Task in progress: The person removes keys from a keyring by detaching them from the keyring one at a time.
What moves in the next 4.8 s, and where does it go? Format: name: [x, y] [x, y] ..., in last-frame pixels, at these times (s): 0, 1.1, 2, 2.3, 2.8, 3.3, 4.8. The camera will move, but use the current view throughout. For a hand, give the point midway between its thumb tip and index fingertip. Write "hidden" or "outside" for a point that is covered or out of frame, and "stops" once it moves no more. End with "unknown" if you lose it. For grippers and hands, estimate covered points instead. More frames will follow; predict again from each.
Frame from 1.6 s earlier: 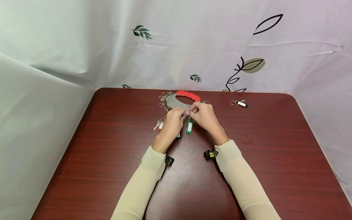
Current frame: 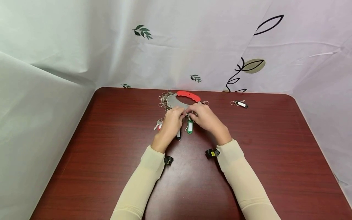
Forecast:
key with green tag: [190, 125] [190, 125] [198, 116] [205, 113] [225, 110] [249, 110] hidden
left hand: [182, 115] [183, 118] [182, 122] [179, 118] [167, 117] [154, 120] [145, 123]
right hand: [185, 113] [189, 111] [200, 104] [209, 101] [231, 99] [257, 98] [230, 109]

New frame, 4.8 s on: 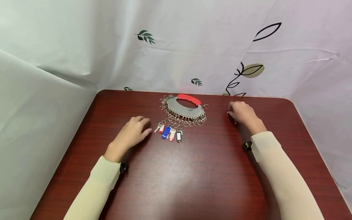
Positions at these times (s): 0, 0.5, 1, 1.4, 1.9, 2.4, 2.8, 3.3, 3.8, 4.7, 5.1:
key with black tag: [179, 136] [179, 136] [179, 136] [179, 136] [179, 136] [179, 135] [180, 132] [181, 131] [183, 128] stops
left hand: [146, 125] [153, 124] [159, 125] [164, 128] [166, 130] [167, 127] [172, 125] [177, 124] [179, 120] stops
right hand: [229, 112] [219, 111] [193, 117] [181, 123] [177, 125] [181, 125] [183, 121] [184, 121] [184, 118] stops

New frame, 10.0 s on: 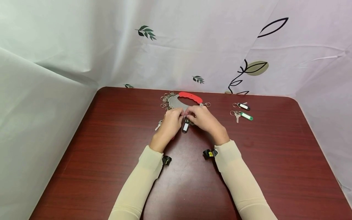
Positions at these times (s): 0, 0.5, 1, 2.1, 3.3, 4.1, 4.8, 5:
key with black tag: [186, 126] [187, 126] [187, 124] [186, 126] [191, 118] [197, 113] [218, 113] [229, 115]
left hand: [180, 116] [181, 116] [181, 118] [180, 117] [181, 122] [181, 116] [165, 118] [163, 119]
right hand: [184, 116] [185, 115] [188, 114] [184, 115] [190, 109] [198, 103] [222, 104] [232, 106]

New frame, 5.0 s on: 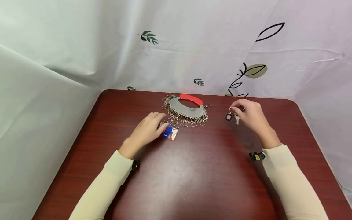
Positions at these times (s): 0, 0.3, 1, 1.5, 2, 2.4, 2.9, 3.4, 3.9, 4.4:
key with black tag: [229, 116] [241, 118] [259, 122] [254, 124] hidden hidden hidden [247, 125] stops
left hand: [164, 120] [161, 123] [160, 127] [163, 130] unknown
right hand: [231, 108] [246, 111] [264, 118] [252, 119] [238, 121] [234, 120] [212, 120] [186, 120] [177, 123] [177, 123]

